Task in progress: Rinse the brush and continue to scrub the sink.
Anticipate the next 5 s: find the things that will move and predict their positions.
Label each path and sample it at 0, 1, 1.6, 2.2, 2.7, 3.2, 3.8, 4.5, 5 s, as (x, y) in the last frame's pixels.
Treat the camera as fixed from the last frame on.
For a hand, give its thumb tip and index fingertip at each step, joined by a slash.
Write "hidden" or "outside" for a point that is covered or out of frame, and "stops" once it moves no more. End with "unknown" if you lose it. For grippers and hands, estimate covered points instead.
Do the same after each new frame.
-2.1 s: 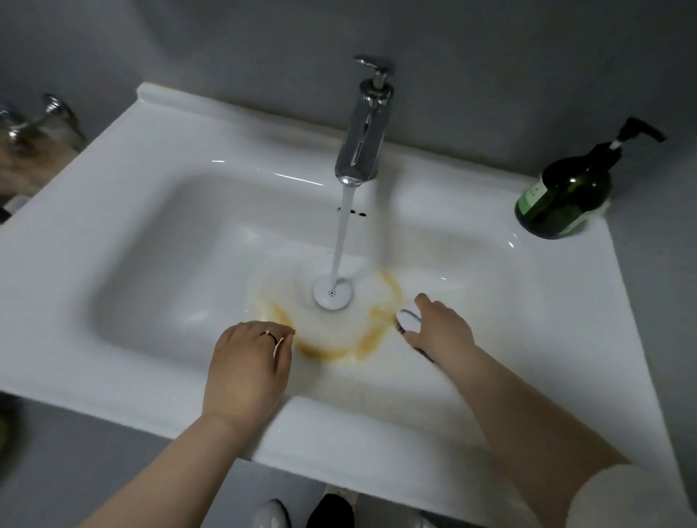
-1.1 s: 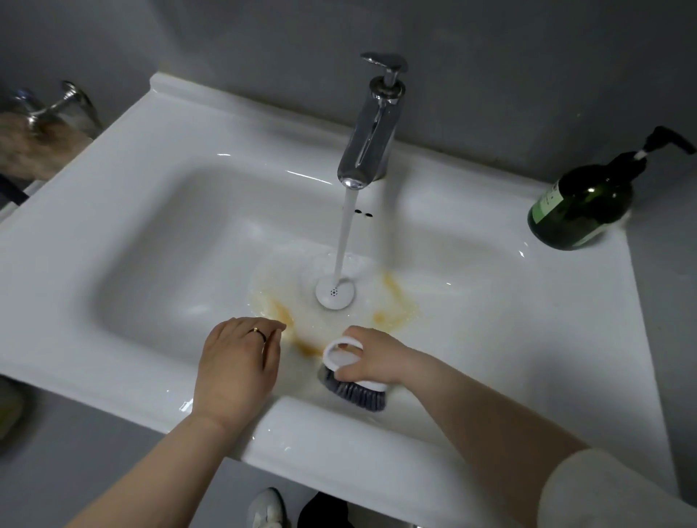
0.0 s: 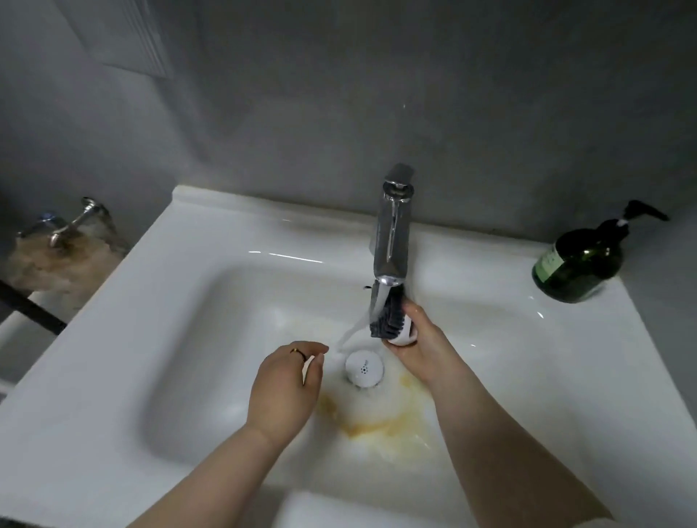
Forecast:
white scrub brush with dark bristles: (393, 317) (381, 317) (367, 324) (370, 314) (369, 365) (370, 314) (394, 321) (332, 388) (324, 400)
left hand: (314, 347)/(324, 341) (264, 390)/(272, 387) (254, 401)/(264, 396) (252, 403)/(261, 400) (249, 406)/(260, 400) (238, 412)/(248, 404) (242, 407)/(250, 401) (206, 404)/(216, 395) (194, 406)/(203, 405)
right hand: (391, 299)/(382, 296) (381, 300)/(377, 305) (369, 303)/(368, 307) (375, 297)/(371, 302) (357, 348)/(356, 342) (375, 298)/(369, 298) (396, 301)/(393, 311) (327, 388)/(335, 355) (323, 403)/(336, 384)

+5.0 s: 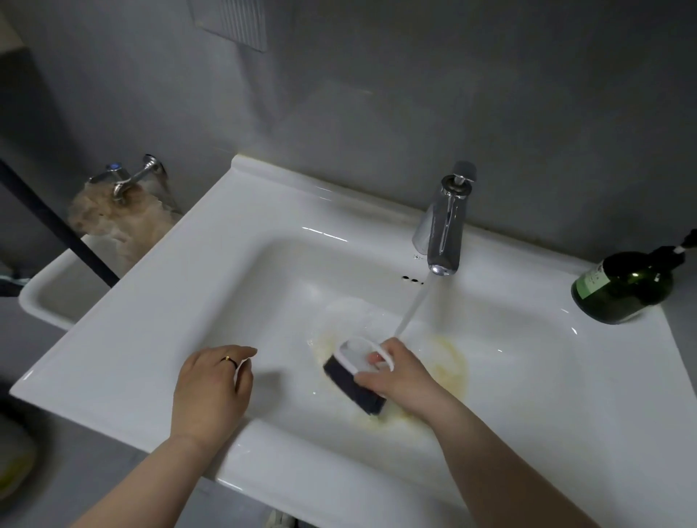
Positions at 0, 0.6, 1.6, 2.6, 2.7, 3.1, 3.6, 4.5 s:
white scrub brush with dark bristles: (357, 375) (262, 238) (178, 249) (186, 314) (191, 320) (271, 422) (315, 448) (465, 454)
left hand: (244, 359)/(248, 360) (112, 329)/(113, 327) (73, 332)/(95, 320) (89, 348)/(108, 329) (92, 355)/(112, 335) (145, 378)/(161, 365) (253, 397)/(267, 387) (338, 420)/(341, 414)
right hand: (356, 378)/(370, 362) (259, 240)/(280, 208) (182, 259)/(185, 220) (191, 326)/(186, 291) (193, 331)/(195, 300) (268, 440)/(262, 409) (319, 471)/(312, 436) (453, 456)/(454, 425)

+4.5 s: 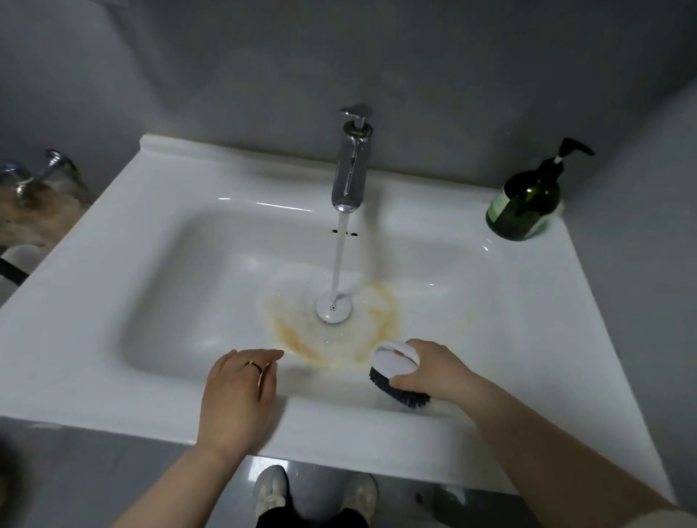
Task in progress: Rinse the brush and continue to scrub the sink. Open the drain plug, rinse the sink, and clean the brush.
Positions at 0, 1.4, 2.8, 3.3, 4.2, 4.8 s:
white scrub brush with dark bristles: (397, 372) (218, 177) (237, 175) stops
white pop-up drain plug with metal stem: (333, 307) (333, 307) (333, 307) (330, 305) (351, 269) (370, 267)
left hand: (267, 361)/(276, 359) (122, 248)/(138, 244) (262, 272)/(274, 268) (246, 290)/(256, 286) (255, 275)/(266, 269) (264, 276)/(274, 271)
right hand: (387, 376)/(389, 353) (210, 176)/(225, 149) (358, 279)/(353, 281) (319, 312)/(326, 282) (352, 267)/(353, 268) (360, 266)/(376, 244)

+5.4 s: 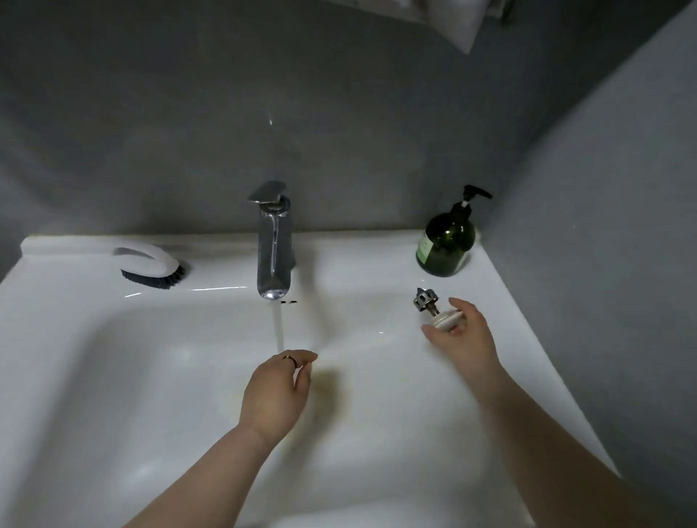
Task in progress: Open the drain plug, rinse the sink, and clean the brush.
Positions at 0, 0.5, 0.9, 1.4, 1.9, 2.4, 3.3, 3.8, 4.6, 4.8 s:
white pop-up drain plug with metal stem: (438, 311) (487, 303) stops
left hand: (302, 357)/(312, 347) (310, 355)/(320, 348) (296, 363)/(306, 357) (251, 374)/(261, 366) (159, 473)/(177, 466) (153, 479)/(168, 465) (155, 474)/(171, 459) (154, 471)/(170, 460) (154, 472)/(172, 461) (160, 469)/(175, 460)
right hand: (421, 324)/(444, 297) (469, 314)/(491, 307) (472, 314)/(499, 312) (465, 331)/(466, 329) (284, 316)/(279, 326) (260, 371)/(254, 393) (293, 323)/(283, 344) (274, 343)/(265, 367) (266, 324)/(251, 339) (305, 372)/(307, 399)

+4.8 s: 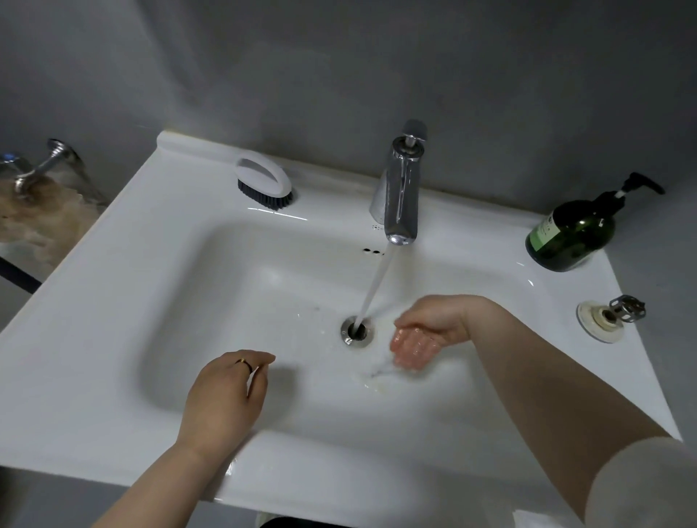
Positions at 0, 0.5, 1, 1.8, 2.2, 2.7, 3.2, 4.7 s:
left hand: (257, 369)/(269, 366) (257, 372)/(267, 366) (258, 371)/(269, 365) (254, 375)/(268, 367) (254, 373)/(267, 366) (257, 370)/(267, 366) (260, 369)/(271, 365) (396, 329)/(407, 333)
right hand: (394, 325)/(396, 351) (385, 243)/(370, 255) (400, 320)/(402, 344) (390, 308)/(388, 332) (389, 237)/(374, 241) (391, 282)/(384, 298) (374, 286)/(371, 295) (580, 322)/(611, 318)

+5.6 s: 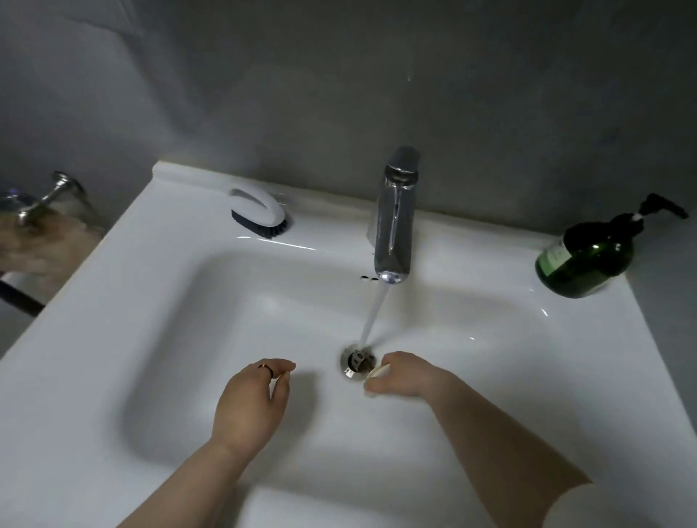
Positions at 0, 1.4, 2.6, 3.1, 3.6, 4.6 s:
white scrub brush with dark bristles: (258, 211) (258, 211) (319, 303) (387, 323) (400, 353) (483, 449)
white pop-up drain plug with metal stem: (370, 371) (359, 359) stops
left hand: (280, 366)/(291, 357) (336, 377)/(355, 346) (218, 285)/(240, 273) (362, 241)/(372, 190) (385, 225)/(404, 187) (363, 433)/(379, 415)
right hand: (365, 385)/(377, 378) (374, 352)/(377, 342) (330, 305)/(322, 303) (394, 339)/(384, 322) (412, 327)/(413, 343) (479, 446)/(480, 410)

